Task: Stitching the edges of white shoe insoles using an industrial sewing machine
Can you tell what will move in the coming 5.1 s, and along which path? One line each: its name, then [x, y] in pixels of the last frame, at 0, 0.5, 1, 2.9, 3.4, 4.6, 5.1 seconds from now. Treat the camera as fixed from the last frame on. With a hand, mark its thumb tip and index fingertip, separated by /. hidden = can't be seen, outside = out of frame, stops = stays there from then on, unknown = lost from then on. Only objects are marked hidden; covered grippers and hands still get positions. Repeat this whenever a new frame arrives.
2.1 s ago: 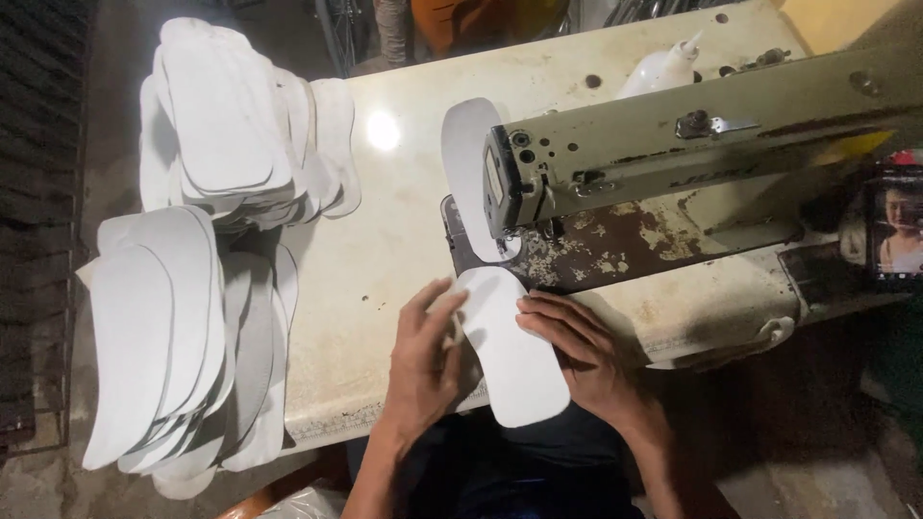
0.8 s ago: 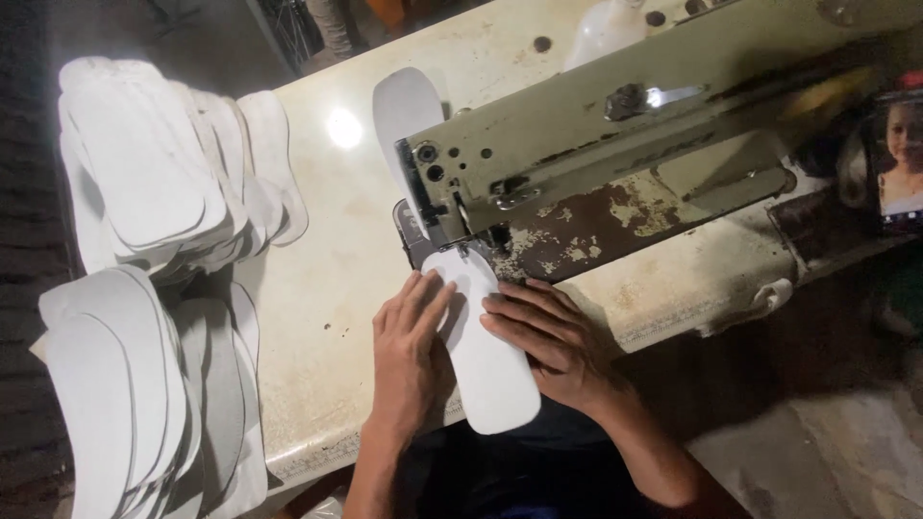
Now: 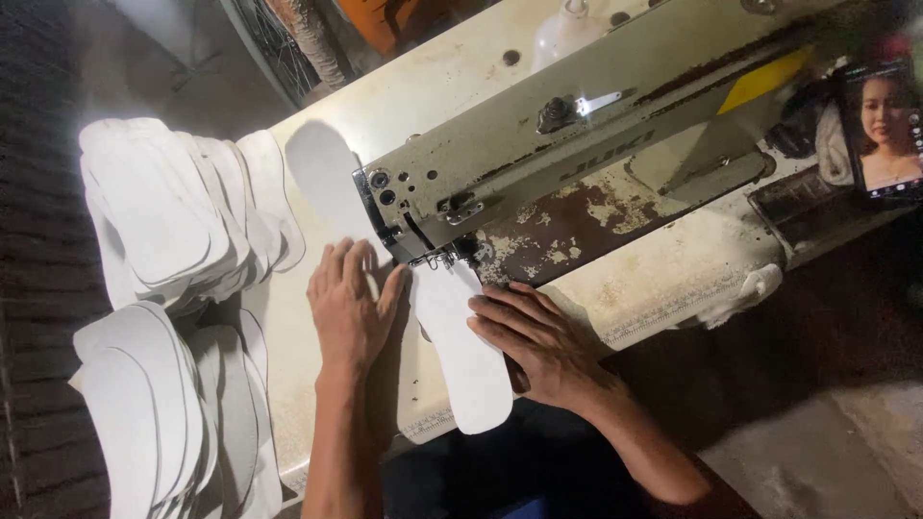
white shoe insole: [337, 190] [298, 332] hidden hidden hidden hidden hidden
white shoe insole: [463, 343] [455, 329] [448, 325] [434, 294] [426, 287] [420, 261] [410, 256]
left hand: [398, 273]/[371, 245] [274, 423]/[272, 389] outside [455, 338]/[420, 287] [445, 331]/[418, 282] [430, 295]/[412, 248] [427, 292]/[410, 250]
right hand: [501, 348]/[467, 323] [482, 383]/[463, 333] [479, 404]/[453, 333] outside/[448, 505] [459, 360]/[467, 298] [448, 374]/[435, 325] unknown

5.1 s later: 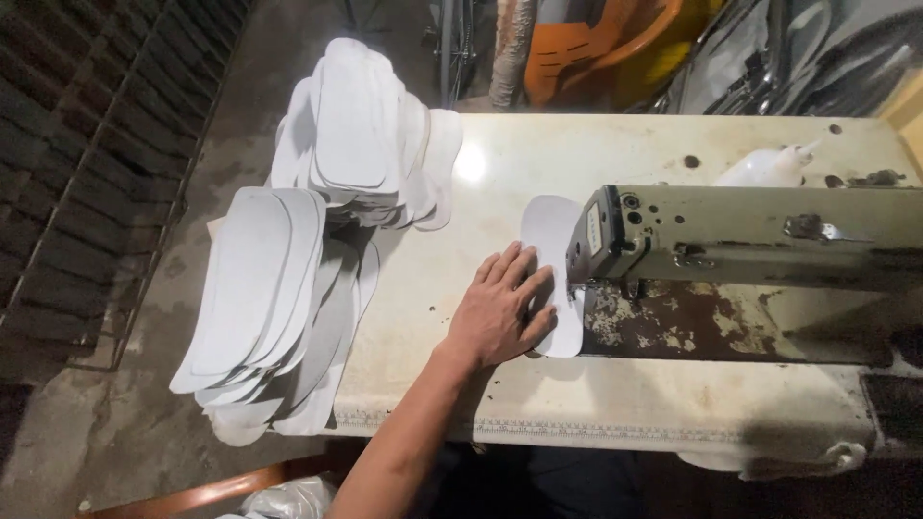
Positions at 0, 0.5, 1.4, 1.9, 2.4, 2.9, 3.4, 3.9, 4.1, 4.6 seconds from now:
white shoe insole: [552, 275] [552, 270] [562, 269] [564, 264] [557, 257] [556, 257] [532, 256] [519, 266] [514, 278] [515, 302]
left hand: [553, 313]/[552, 271] [554, 313]/[552, 272] [560, 304]/[564, 260] [560, 298]/[561, 258] [559, 294]/[558, 253] [559, 293]/[549, 253] [550, 290]/[536, 254] [533, 297]/[513, 272] [529, 308]/[509, 282] [516, 343]/[510, 313]

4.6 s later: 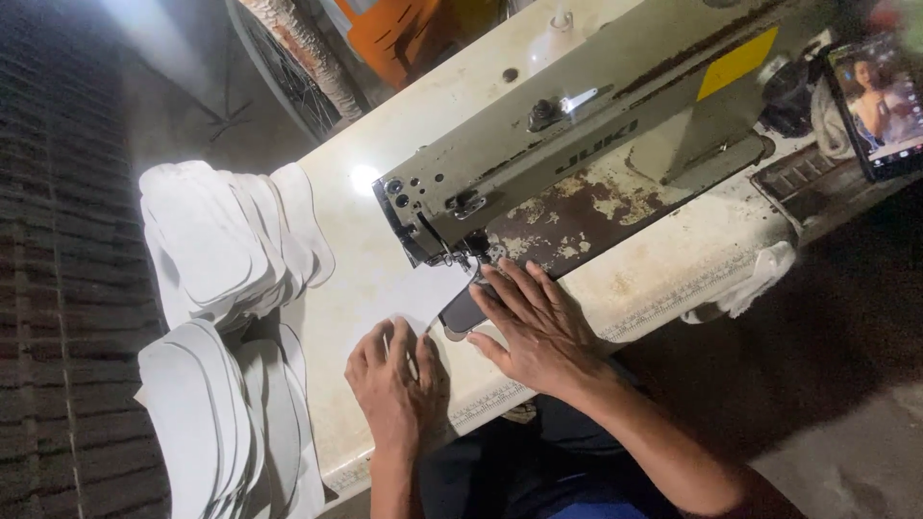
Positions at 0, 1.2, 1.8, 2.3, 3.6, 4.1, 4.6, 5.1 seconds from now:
white shoe insole: [404, 308] [444, 331] [456, 319] [458, 309] [455, 300] [454, 294] [451, 286] [447, 281]
left hand: [424, 342]/[405, 320] [483, 414]/[457, 386] [491, 402]/[472, 379] [501, 390]/[468, 340] [497, 375]/[463, 334] [492, 368]/[462, 332] [486, 361]/[459, 327] [482, 356]/[456, 320]
right hand: [472, 339]/[471, 283] [482, 330]/[467, 291] [484, 322]/[473, 290] stops

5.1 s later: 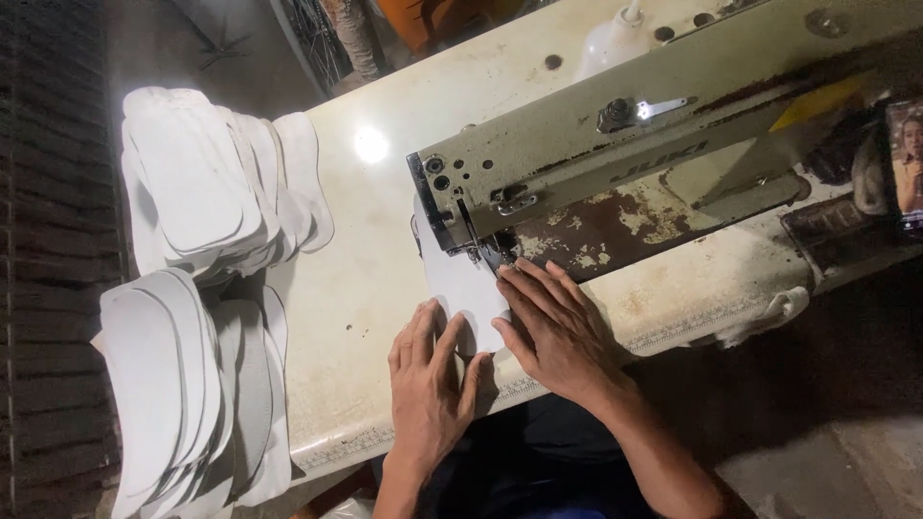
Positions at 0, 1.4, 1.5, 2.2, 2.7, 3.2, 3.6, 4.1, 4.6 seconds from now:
white shoe insole: [459, 272] [452, 260] [451, 256] [455, 244] [445, 236] [438, 224] [429, 221] [428, 217] [419, 216]
left hand: [484, 356]/[462, 315] [476, 337]/[455, 289] [475, 336]/[454, 288] [480, 326]/[451, 267] [472, 317]/[449, 256] [471, 308]/[450, 247] [452, 278]/[446, 243] [447, 263]/[444, 227] [446, 260]/[439, 224]
right hand: [497, 323]/[497, 282] [500, 323]/[498, 279] [500, 324]/[500, 281] [500, 322]/[500, 287] [494, 323]/[495, 289] [480, 329]/[485, 288] [475, 333]/[479, 289] [466, 330]/[479, 284] [466, 333]/[476, 283]

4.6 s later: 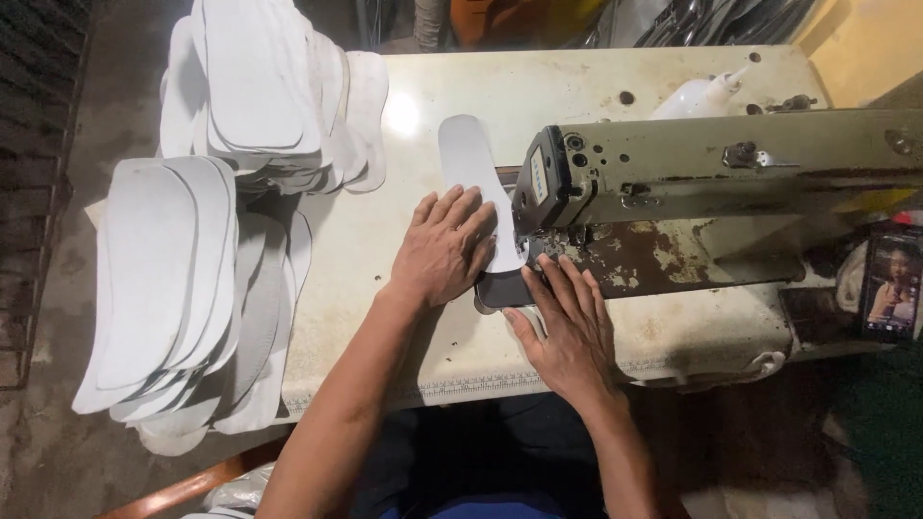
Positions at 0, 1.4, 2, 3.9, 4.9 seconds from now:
white shoe insole: [480, 193] [449, 240] [486, 275] [560, 313] [526, 276]
left hand: [494, 243]/[495, 207] [489, 278]/[458, 239] [489, 326]/[469, 286] outside outside
right hand: [502, 315]/[525, 271] [508, 312]/[529, 270] [509, 313]/[538, 268] [570, 353]/[571, 339] unknown

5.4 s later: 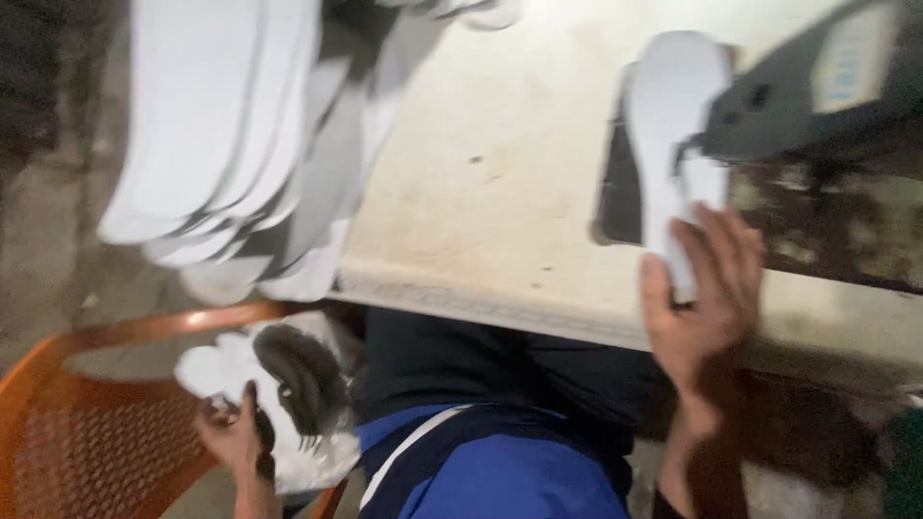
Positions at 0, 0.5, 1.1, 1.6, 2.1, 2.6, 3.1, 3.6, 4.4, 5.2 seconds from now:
white shoe insole: [675, 161] [750, 166] [850, 169] [906, 156] outside outside outside outside outside [903, 1]
white shoe insole: [219, 378] [149, 390] [584, 288] [652, 305] [659, 314] [652, 305] [671, 304] [676, 301] [676, 289] [657, 268]
left hand: [247, 386]/[216, 395] [235, 408]/[154, 389] [602, 362]/[563, 281] [579, 294]/[631, 266] [602, 251]/[666, 228] [600, 249]/[667, 227] [591, 250]/[674, 224] [597, 247]/[677, 221] [600, 237]/[682, 205] [635, 147]/[685, 79]
right hand: [656, 256]/[674, 229] [676, 270]/[697, 230] [652, 292]/[710, 247] [715, 295]/[696, 267] [688, 341]/[703, 256] [673, 303]/[695, 254] [741, 293]/[725, 249] [737, 286]/[724, 248] [731, 287]/[724, 245] [651, 329]/[710, 248]

